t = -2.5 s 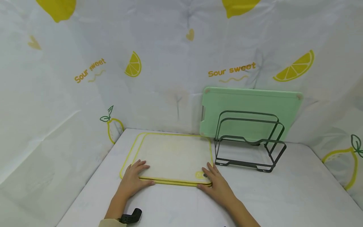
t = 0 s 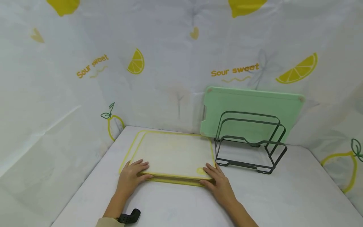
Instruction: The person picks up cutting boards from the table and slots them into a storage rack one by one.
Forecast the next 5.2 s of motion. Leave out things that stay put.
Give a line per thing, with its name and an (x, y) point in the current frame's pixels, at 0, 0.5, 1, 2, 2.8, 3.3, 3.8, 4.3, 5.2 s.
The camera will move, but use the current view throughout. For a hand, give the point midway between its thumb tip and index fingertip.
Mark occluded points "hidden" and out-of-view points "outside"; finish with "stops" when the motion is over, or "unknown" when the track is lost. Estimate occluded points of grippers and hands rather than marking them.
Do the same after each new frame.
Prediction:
left hand: (153, 173) (154, 170) (154, 168) (152, 168) (142, 161) (144, 166) (144, 167) (143, 167) (141, 157)
right hand: (206, 176) (208, 175) (212, 171) (212, 172) (213, 172) (213, 172) (214, 171) (216, 171) (215, 163)

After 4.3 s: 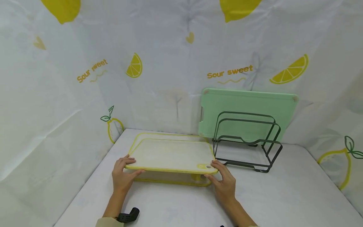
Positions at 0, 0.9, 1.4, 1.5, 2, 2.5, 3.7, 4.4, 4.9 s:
white cutting board with yellow rim: (173, 155) (172, 151) (173, 148) stops
left hand: (142, 168) (141, 158) (142, 150) (143, 148) (141, 147) (142, 146) (141, 143) (140, 143) (136, 140)
right hand: (213, 170) (213, 162) (213, 156) (214, 154) (216, 152) (216, 149) stops

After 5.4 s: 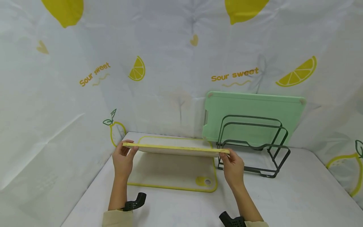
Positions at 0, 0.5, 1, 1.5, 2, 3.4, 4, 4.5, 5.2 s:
right hand: (223, 153) (225, 150) (226, 148) (226, 147) (228, 147) stops

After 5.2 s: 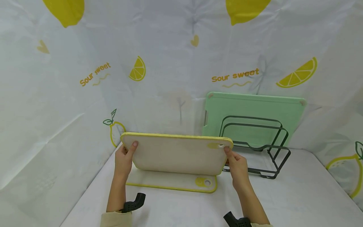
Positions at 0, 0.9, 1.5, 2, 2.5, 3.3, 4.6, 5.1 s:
white cutting board with yellow rim: (178, 154) (177, 153) (178, 151) (178, 150) (177, 149) (178, 149) (183, 153) (189, 151)
left hand: (140, 143) (140, 142) (138, 145) (141, 145) (142, 145) (142, 147) (146, 148) (152, 147)
right hand: (229, 150) (224, 153) (224, 152) (224, 153) (224, 154) (223, 154) (231, 152) (240, 150)

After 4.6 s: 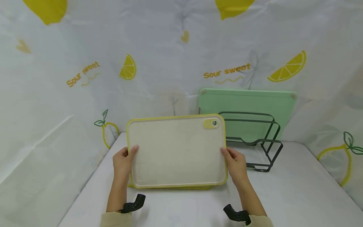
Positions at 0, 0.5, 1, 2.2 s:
white cutting board with yellow rim: (177, 152) (183, 150) (187, 152) (214, 145)
left hand: (140, 148) (146, 147) (150, 148) (171, 136)
right hand: (226, 148) (234, 146) (239, 150) (270, 149)

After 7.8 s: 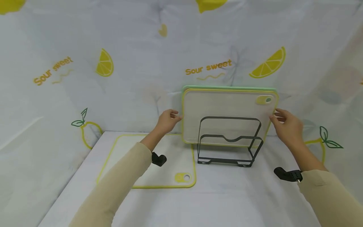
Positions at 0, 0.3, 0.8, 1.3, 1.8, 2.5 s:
left hand: (184, 115) (176, 126) (158, 147) (144, 166) (133, 174) (125, 176)
right hand: (278, 113) (263, 114) (228, 132) (202, 157) (190, 171) (186, 179)

